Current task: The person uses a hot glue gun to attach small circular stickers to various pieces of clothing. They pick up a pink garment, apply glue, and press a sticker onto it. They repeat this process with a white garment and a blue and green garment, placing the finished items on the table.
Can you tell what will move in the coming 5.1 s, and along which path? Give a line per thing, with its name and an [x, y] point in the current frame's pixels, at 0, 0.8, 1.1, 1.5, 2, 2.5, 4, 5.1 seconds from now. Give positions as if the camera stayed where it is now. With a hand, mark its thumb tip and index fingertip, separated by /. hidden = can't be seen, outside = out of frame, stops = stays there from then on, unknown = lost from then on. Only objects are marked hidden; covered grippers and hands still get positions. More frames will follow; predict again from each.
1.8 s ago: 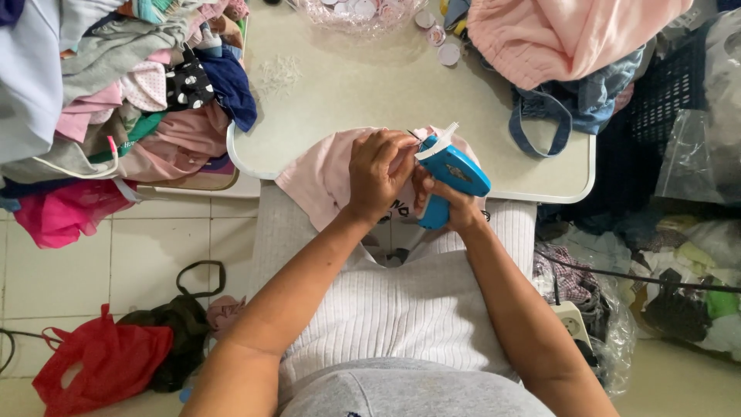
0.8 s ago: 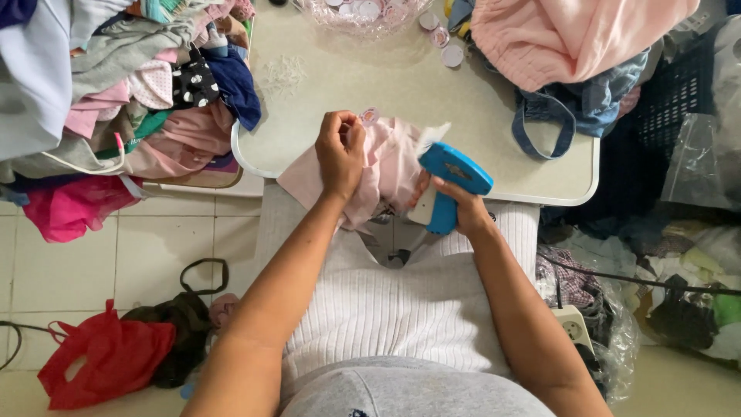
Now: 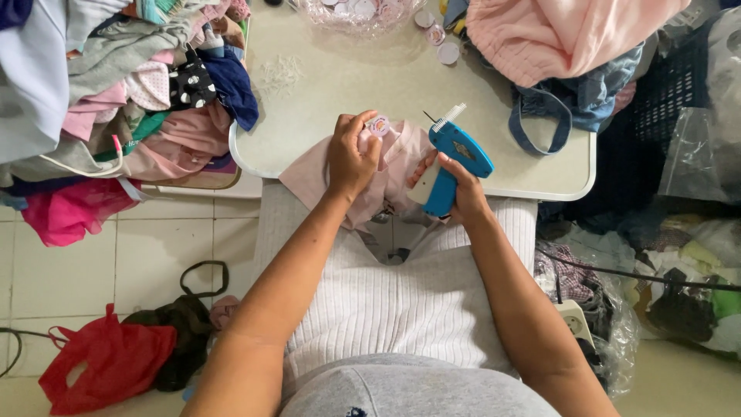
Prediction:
blue tagging gun: [456, 155] [458, 154] [458, 154] [487, 136] [373, 114] [362, 117] stops
pale pink shirt with black print: [382, 176] [371, 170] [371, 169] [382, 194] [373, 189] [379, 192] [319, 197] [382, 165]
round paper tag: [377, 125] [325, 107] [326, 110] hidden hidden hidden [126, 68] hidden
left hand: [372, 139]/[375, 114] [329, 104]/[331, 111] [327, 105]/[330, 110] [421, 171]/[413, 170] [419, 177]/[415, 177] [420, 183]/[417, 177] [124, 71]/[133, 75] [178, 106]/[189, 111]
right hand: [443, 154]/[427, 165] [442, 154]/[425, 163] [441, 154]/[425, 159] [457, 141]/[460, 133] [380, 143]/[386, 105] [369, 144]/[373, 106] [390, 255]/[382, 249] [415, 174]/[422, 149]

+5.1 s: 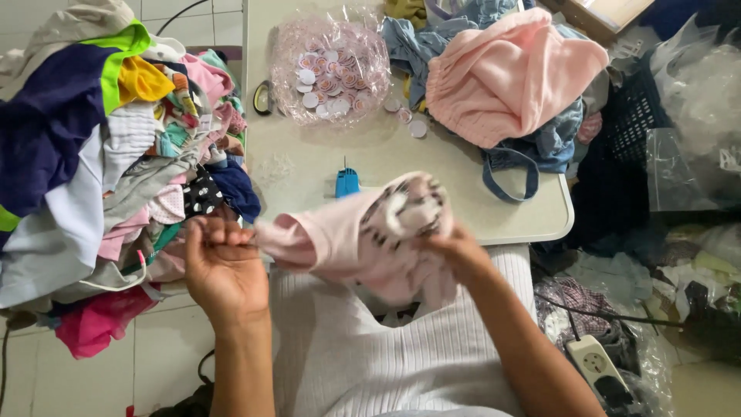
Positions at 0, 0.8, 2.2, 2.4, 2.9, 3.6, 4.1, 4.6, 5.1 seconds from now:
blue tagging gun: [347, 185] [347, 185] [347, 185] [347, 185] [347, 185] [366, 213] [434, 208] [424, 201] [394, 220]
pale pink shirt with black print: [370, 240] [455, 4] [466, 27] stops
small cream garment with pink spots: [70, 29] [70, 29] [70, 29] [70, 29] [70, 29] [70, 29] [70, 29] [101, 25] outside
left hand: [193, 223]/[203, 225] [408, 106]/[409, 111] [382, 144]/[386, 141] [382, 141]/[385, 138] [338, 178]/[343, 175] [339, 218]/[341, 217] [136, 118]/[136, 110] [75, 46]/[66, 33] outside
right hand: [400, 244]/[404, 219] [510, 21]/outside [414, 118]/[404, 92] [424, 112]/[415, 85] [400, 135]/[396, 102] [376, 239]/[387, 208] [416, 215]/[412, 206] [407, 212]/[403, 205] [376, 230]/[375, 222]

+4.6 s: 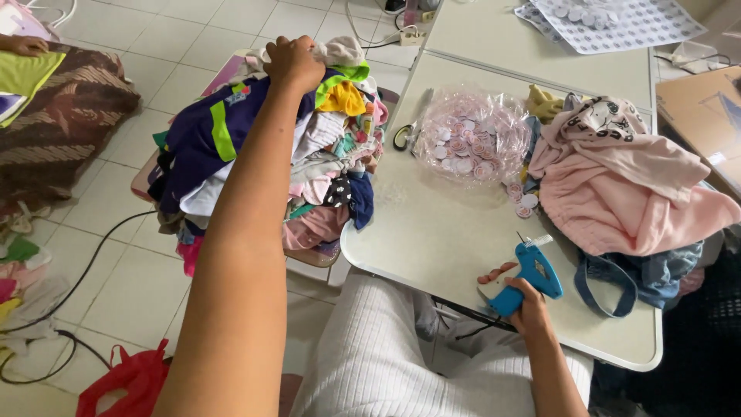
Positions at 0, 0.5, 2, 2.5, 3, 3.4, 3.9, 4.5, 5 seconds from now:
blue tagging gun: [533, 275] [515, 273] [526, 283] [524, 285] [519, 288] [520, 285] [526, 280] stops
small cream garment with pink spots: [330, 52] [247, 56] [469, 298] [472, 309] [466, 306] [467, 309] [469, 306] [468, 309] [460, 299]
left hand: [317, 62]/[314, 51] [186, 77]/[184, 52] [459, 269]/[462, 249] [473, 281]/[472, 262] [468, 272]/[464, 258] [469, 269]/[471, 267] [467, 276]/[479, 270] [471, 276]/[475, 277] [428, 224]/[426, 208]
right hand: [505, 278]/[502, 271] [482, 281]/[483, 274] [503, 285]/[501, 280] [498, 289]/[498, 279] [485, 304]/[492, 288] [491, 296]/[496, 283] [499, 283]/[499, 277] [500, 282]/[500, 276] [503, 277]/[500, 277]

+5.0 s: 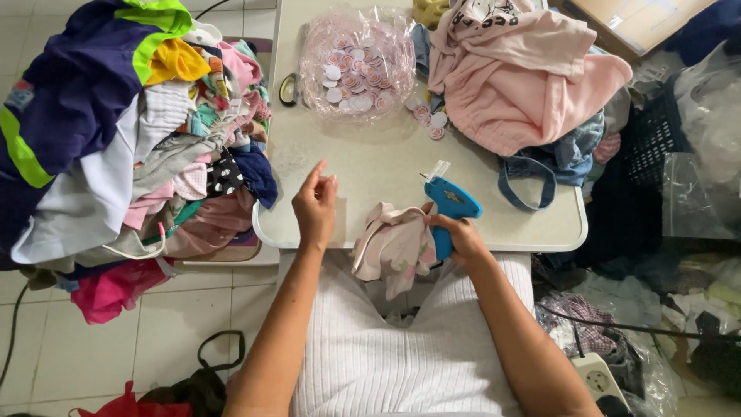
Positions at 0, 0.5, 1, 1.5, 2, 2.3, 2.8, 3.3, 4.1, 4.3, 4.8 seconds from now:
blue tagging gun: [450, 204] [450, 202] [448, 207] [444, 224] [440, 224] [435, 248] [435, 257] [464, 279] [505, 188] [501, 189] [527, 190]
small cream garment with pink spots: [394, 243] [394, 242] [402, 245] [397, 277] [374, 280] [381, 262] [393, 276] [400, 300] [421, 210] [419, 217] [424, 220]
left hand: [332, 180]/[326, 164] [312, 183]/[317, 176] [386, 244]/[385, 226] [383, 249]/[384, 244] [341, 249]/[345, 262] [407, 280]/[400, 281] [396, 292]/[408, 276] [395, 298]/[389, 285] [369, 201]/[377, 191] [373, 212]/[378, 208] [394, 200]/[397, 189]
right hand: [423, 209]/[423, 209] [425, 209]/[423, 207] [420, 219]/[420, 212] [411, 252]/[411, 228] [410, 243]/[412, 231] [396, 273]/[402, 254] [407, 282]/[404, 260] [431, 311]/[421, 286] [486, 192]/[497, 183] [472, 202]/[484, 188] [494, 190]/[496, 186]

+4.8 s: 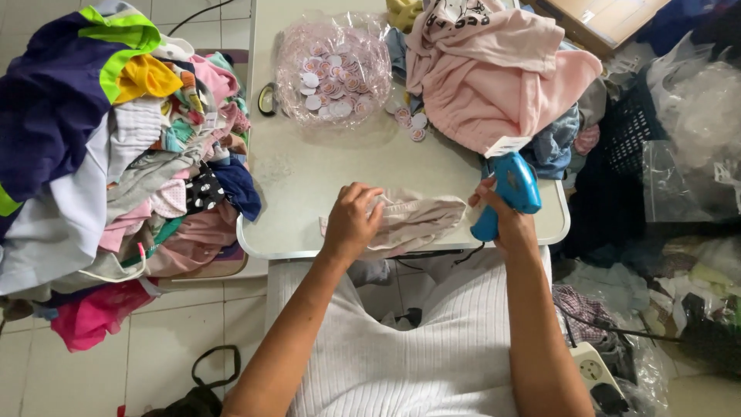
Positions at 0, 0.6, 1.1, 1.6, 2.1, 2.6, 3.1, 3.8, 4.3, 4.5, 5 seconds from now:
blue tagging gun: [511, 186] [482, 193] [481, 194] [480, 192] [482, 189] [465, 193] stops
left hand: [380, 204]/[382, 193] [397, 216]/[395, 200] [394, 214]/[393, 202] [395, 210]/[392, 205] [376, 206]/[377, 202] [385, 214]/[382, 212] [395, 224]/[382, 210] [385, 220]/[378, 213] [384, 221]/[377, 214] [385, 222]/[377, 214] [382, 211]/[379, 208]
right hand: [478, 188]/[480, 184] [459, 194]/[454, 193] [458, 198]/[452, 194] [455, 194]/[450, 190] [455, 187]/[451, 181] [437, 193]/[443, 186] [438, 195]/[433, 189] [431, 190]/[438, 176] [433, 190]/[433, 178] [444, 189]/[438, 188] [449, 188]/[441, 189]

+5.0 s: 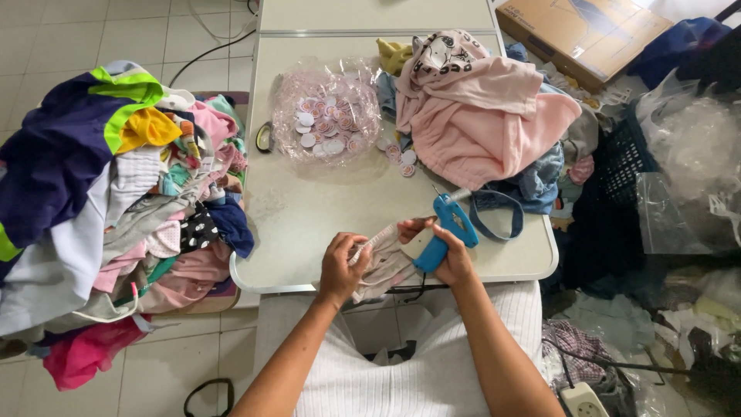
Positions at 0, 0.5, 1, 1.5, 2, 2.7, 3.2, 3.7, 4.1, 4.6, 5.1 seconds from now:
blue tagging gun: [452, 225] [449, 226] [449, 225] [450, 226] [450, 224] [410, 304] [406, 289] [412, 287] [436, 265] [430, 259] [424, 261]
round paper tag: hidden hidden hidden hidden [372, 225] [375, 249] [377, 251] [379, 264] [415, 237] [403, 237] [394, 246]
left hand: [369, 246]/[366, 243] [334, 166]/[328, 149] [344, 147]/[342, 140] [333, 154]/[335, 154] [371, 230]/[377, 221] [371, 254]/[372, 240] [371, 256]/[369, 248] [381, 261]/[384, 257] [375, 248]/[368, 231] [380, 246]/[380, 236] [376, 247]/[380, 237]
right hand: [434, 224]/[427, 224] [431, 224]/[424, 222] [433, 225]/[426, 222] [432, 226]/[425, 222] [432, 225]/[425, 221] [376, 324]/[377, 315] [370, 306]/[372, 299] [375, 298]/[376, 292] [402, 268]/[400, 266] [395, 266]/[406, 249] [392, 272]/[393, 265]

